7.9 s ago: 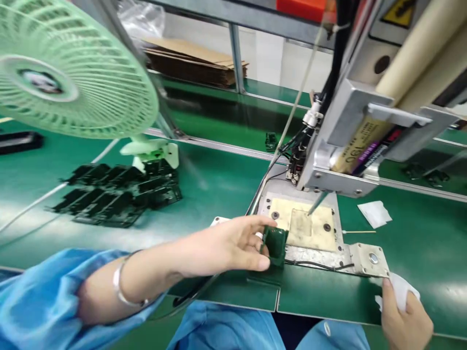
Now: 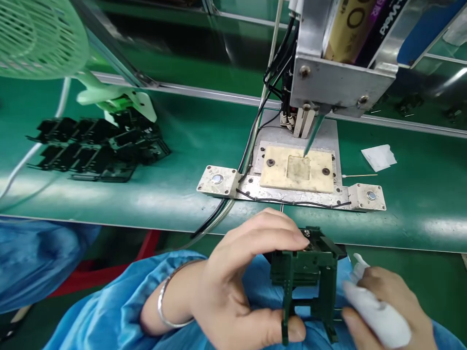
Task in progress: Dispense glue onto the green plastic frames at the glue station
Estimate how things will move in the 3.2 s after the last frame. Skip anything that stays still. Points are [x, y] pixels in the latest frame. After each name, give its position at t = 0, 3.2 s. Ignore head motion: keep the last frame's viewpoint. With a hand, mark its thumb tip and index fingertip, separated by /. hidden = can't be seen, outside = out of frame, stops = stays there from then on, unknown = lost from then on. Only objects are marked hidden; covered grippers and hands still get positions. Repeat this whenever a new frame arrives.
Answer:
green plastic frame: [308, 282] [254, 66]
green plastic frame: [150, 148] [177, 137]
left hand: [307, 340]/[303, 246] [180, 138]/[171, 123]

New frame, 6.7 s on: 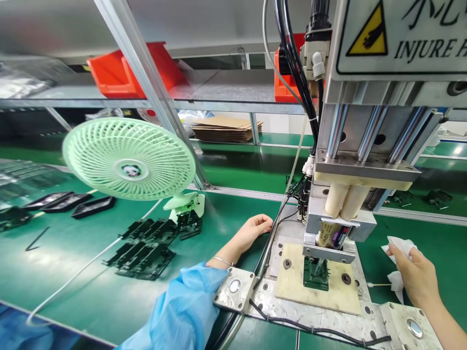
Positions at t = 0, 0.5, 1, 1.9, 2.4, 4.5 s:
green plastic frame: [316, 272] [316, 272] [316, 272] [316, 272] [316, 272] outside
left hand: [274, 219]/[271, 224] [277, 228]/[273, 224] [278, 231]/[272, 227] [279, 232]/[273, 228] [258, 212]/[260, 211] outside

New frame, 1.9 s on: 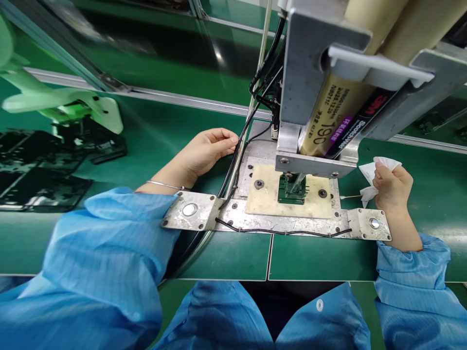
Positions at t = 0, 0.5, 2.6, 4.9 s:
green plastic frame: [293, 189] [293, 189] [289, 310] [242, 82]
left hand: [242, 143]/[234, 142] [199, 109]/[208, 116] outside/[284, 285] [257, 65]/[248, 68]
right hand: [375, 165]/[385, 177] [400, 166]/[405, 167] unknown

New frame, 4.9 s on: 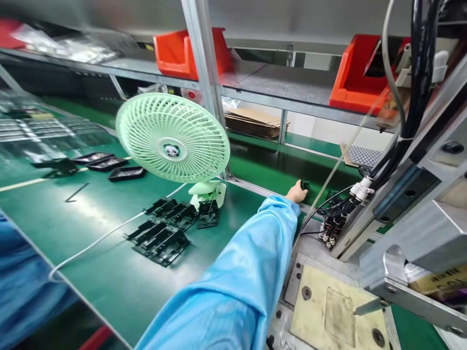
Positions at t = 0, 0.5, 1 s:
green plastic frame: [208, 215] [210, 219] [251, 231]
left hand: [320, 183]/[312, 181] [228, 206]/[219, 201] [261, 237]/[256, 212]

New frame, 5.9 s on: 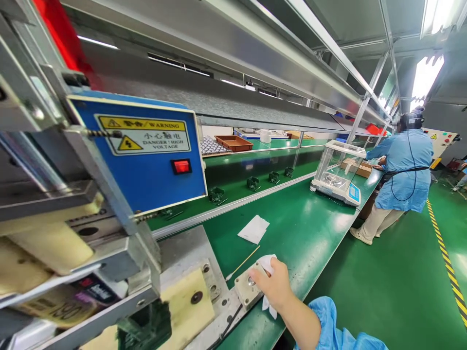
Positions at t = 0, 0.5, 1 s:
right hand: [251, 274]/[261, 275] [254, 271]/[264, 277] [260, 276]/[266, 276]

